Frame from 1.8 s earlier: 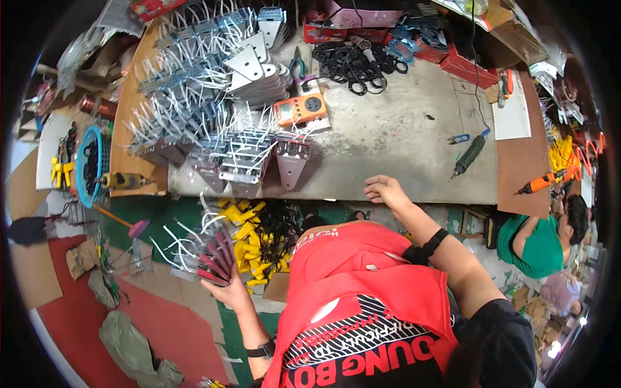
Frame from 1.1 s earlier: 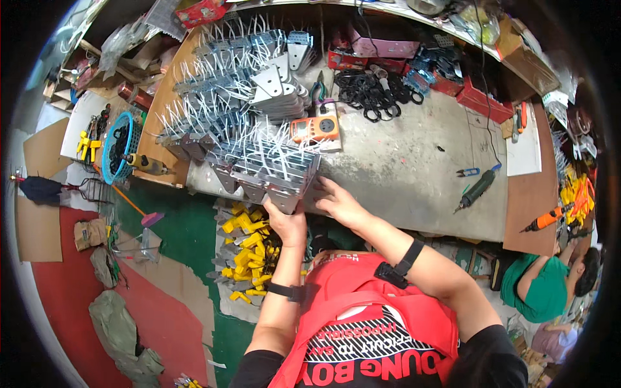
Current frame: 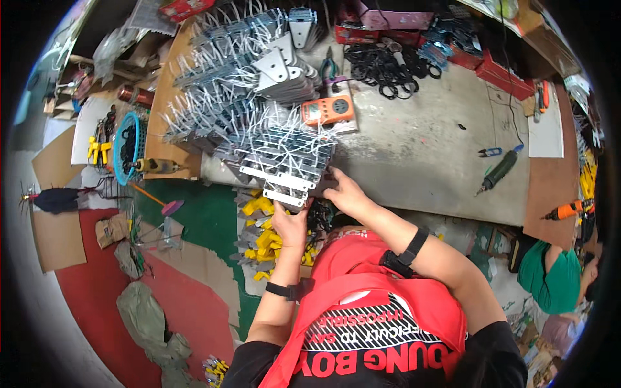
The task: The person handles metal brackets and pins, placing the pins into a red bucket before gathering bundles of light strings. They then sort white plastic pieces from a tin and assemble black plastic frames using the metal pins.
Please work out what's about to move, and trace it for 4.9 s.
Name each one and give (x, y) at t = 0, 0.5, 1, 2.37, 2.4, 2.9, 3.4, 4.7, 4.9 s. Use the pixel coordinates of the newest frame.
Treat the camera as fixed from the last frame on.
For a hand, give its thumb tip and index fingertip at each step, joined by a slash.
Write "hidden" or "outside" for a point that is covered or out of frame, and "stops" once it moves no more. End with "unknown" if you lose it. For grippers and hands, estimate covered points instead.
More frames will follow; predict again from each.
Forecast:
stack of metal brackets with white wires: (289, 179) (221, 175) (262, 164) (267, 154) (267, 154) (267, 154) hidden hidden hidden
dark green electric screwdriver: (500, 170) (500, 170) (500, 170) (524, 162) (520, 169) (520, 169) (520, 169) hidden hidden
small black piece: (462, 126) (462, 126) (462, 126) (461, 132) (461, 132) (420, 165) hidden hidden hidden
left hand: (308, 199)/(287, 193) (252, 187)/(234, 188) (257, 187)/(235, 179) (450, 134)/(455, 128) (449, 134)/(454, 128) (412, 173)/(413, 161) (323, 198)/(322, 195) (501, 293)/(499, 285) (516, 314)/(516, 310)
right hand: (327, 191)/(329, 168) (321, 200)/(321, 196) (324, 199)/(327, 193) (504, 179)/(516, 172) (497, 178)/(507, 173) (474, 188)/(476, 184) (429, 316)/(429, 316) (442, 331)/(441, 331) (447, 339)/(442, 339)

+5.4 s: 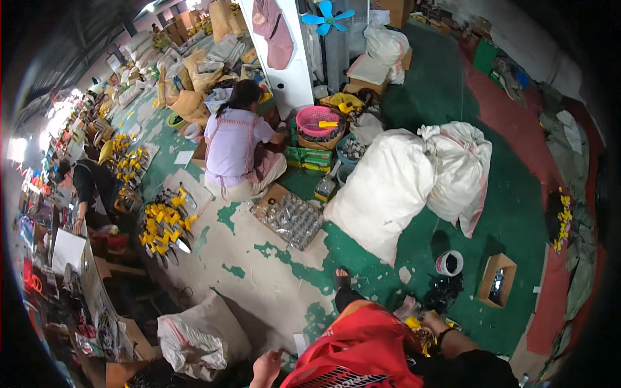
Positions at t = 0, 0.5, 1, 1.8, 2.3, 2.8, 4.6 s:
left hand: (283, 359)/(279, 356) (252, 313)/(252, 311) (248, 269)/(246, 266) (240, 210)/(240, 213) (238, 199)/(237, 198) (253, 225)/(250, 220) (286, 162)/(281, 155)
right hand: (421, 314)/(422, 313) (381, 223)/(379, 222) (376, 195)/(378, 196) (317, 155)/(318, 158) (361, 166)/(360, 168) (361, 167)/(362, 171) (292, 150)/(292, 149)

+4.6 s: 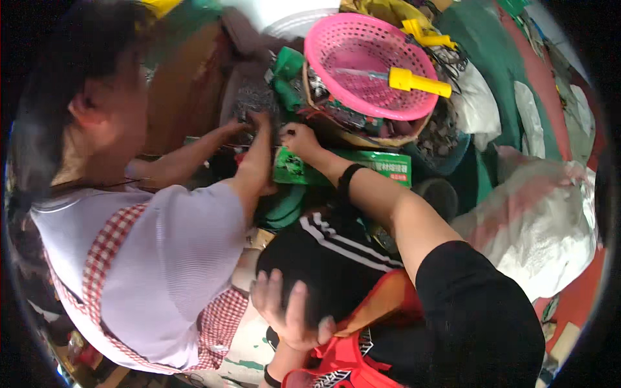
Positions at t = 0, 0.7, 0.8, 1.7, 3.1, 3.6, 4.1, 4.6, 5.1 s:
bunch of long metal pins: hidden hidden hidden hidden hidden hidden (274, 114) (269, 106) (257, 85)
bunch of long metal pins: hidden hidden hidden hidden hidden hidden (260, 131) (259, 128) (246, 117)
left hand: (329, 319)/(295, 282) (328, 284)/(305, 258) (331, 280)/(310, 252) (262, 226)/(265, 215) (242, 217)/(253, 213) (249, 193)/(249, 185) (271, 149)/(274, 137) (272, 139)/(272, 137) (253, 119)/(243, 112)
right hand: (282, 137)/(281, 133) (278, 129)/(280, 120) (270, 133)/(272, 124) (266, 106)/(276, 96) (259, 115)/(258, 98) (260, 107)/(269, 94) (265, 108)/(270, 97) (263, 108)/(265, 100) (252, 92)/(254, 81)

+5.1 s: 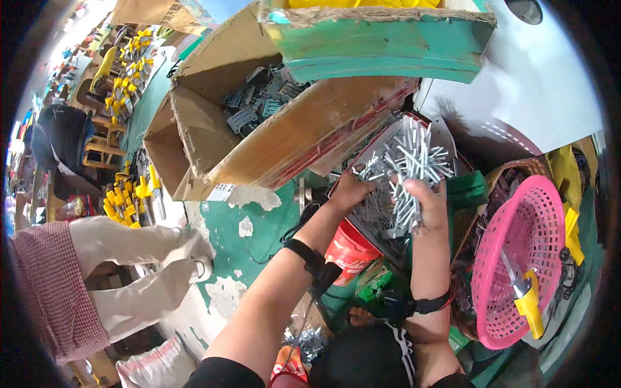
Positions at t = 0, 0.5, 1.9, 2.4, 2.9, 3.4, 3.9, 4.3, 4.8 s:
bunch of long metal pins: (415, 173) (443, 165) hidden hidden hidden hidden hidden hidden hidden
bunch of long metal pins: (370, 175) (381, 166) hidden hidden hidden hidden hidden hidden hidden
left hand: (376, 185)/(370, 164) (384, 171)/(375, 156) unknown
right hand: (405, 183)/(414, 157) (442, 173)/(435, 155) unknown

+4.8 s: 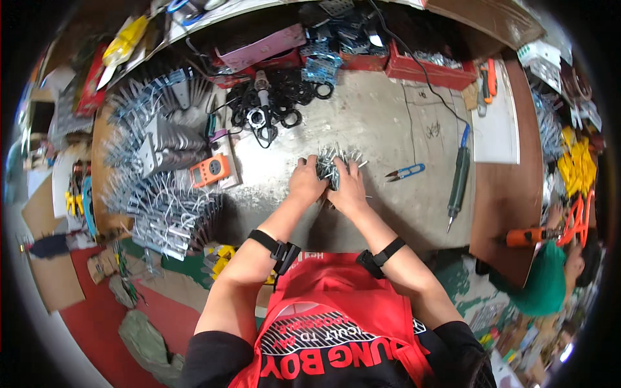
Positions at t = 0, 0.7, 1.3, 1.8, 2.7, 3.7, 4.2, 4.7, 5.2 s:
bunch of long metal pins: (346, 165) (340, 189) stops
bunch of long metal pins: (326, 168) (315, 186) stops
white bucket with pink label: (383, 362) (383, 362) (383, 362) (383, 362) (383, 362) (379, 375) outside outside (357, 386)
bunch of black plastic frames: hidden hidden (382, 365) (382, 365) (382, 365) (377, 378) outside outside outside
left hand: (325, 183)/(313, 158) (309, 162)/(319, 137) (401, 263)/(410, 258) (414, 312)/(417, 304) (389, 376)/(388, 377) (380, 368)/(379, 368) outside outside (330, 387)/(326, 371)
right hand: (331, 188)/(338, 159) (372, 306)/(375, 302) (312, 337)/(312, 334) (278, 341)/(274, 337) (283, 340)/(282, 338) (299, 365)/(300, 365) outside outside (391, 383)/(383, 362)

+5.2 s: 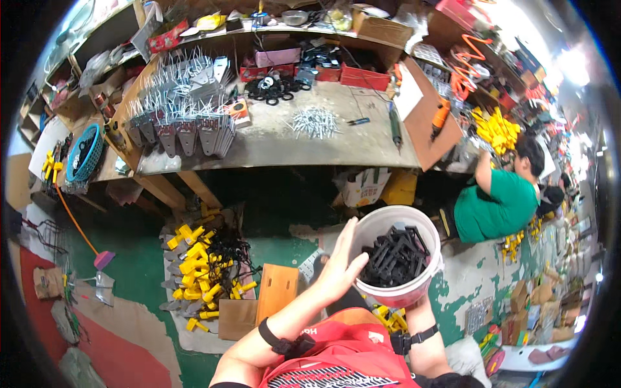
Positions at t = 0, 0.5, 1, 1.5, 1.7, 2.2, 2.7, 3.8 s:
white bucket with pink label: (396, 257) (356, 113) (340, 89) (330, 93) (318, 104) (320, 92) (336, 83) (350, 97)
bunch of black plastic frames: (395, 257) (333, 115) (315, 97) (305, 102) (294, 106) (291, 105) (303, 105) (308, 101)
left hand: (367, 257)/(353, 220) (316, 113)/(310, 117) (311, 94)/(314, 100) (311, 102)/(305, 107) (301, 108)/(289, 114) (293, 103)/(287, 111) (306, 105)/(305, 111) (312, 103)/(307, 113)
right hand: (429, 245)/(405, 230) (386, 99)/(366, 101) (364, 67)/(355, 78) (348, 72)/(345, 85) (337, 83)/(339, 90) (337, 72)/(341, 77) (351, 60)/(353, 68) (371, 73)/(370, 82)

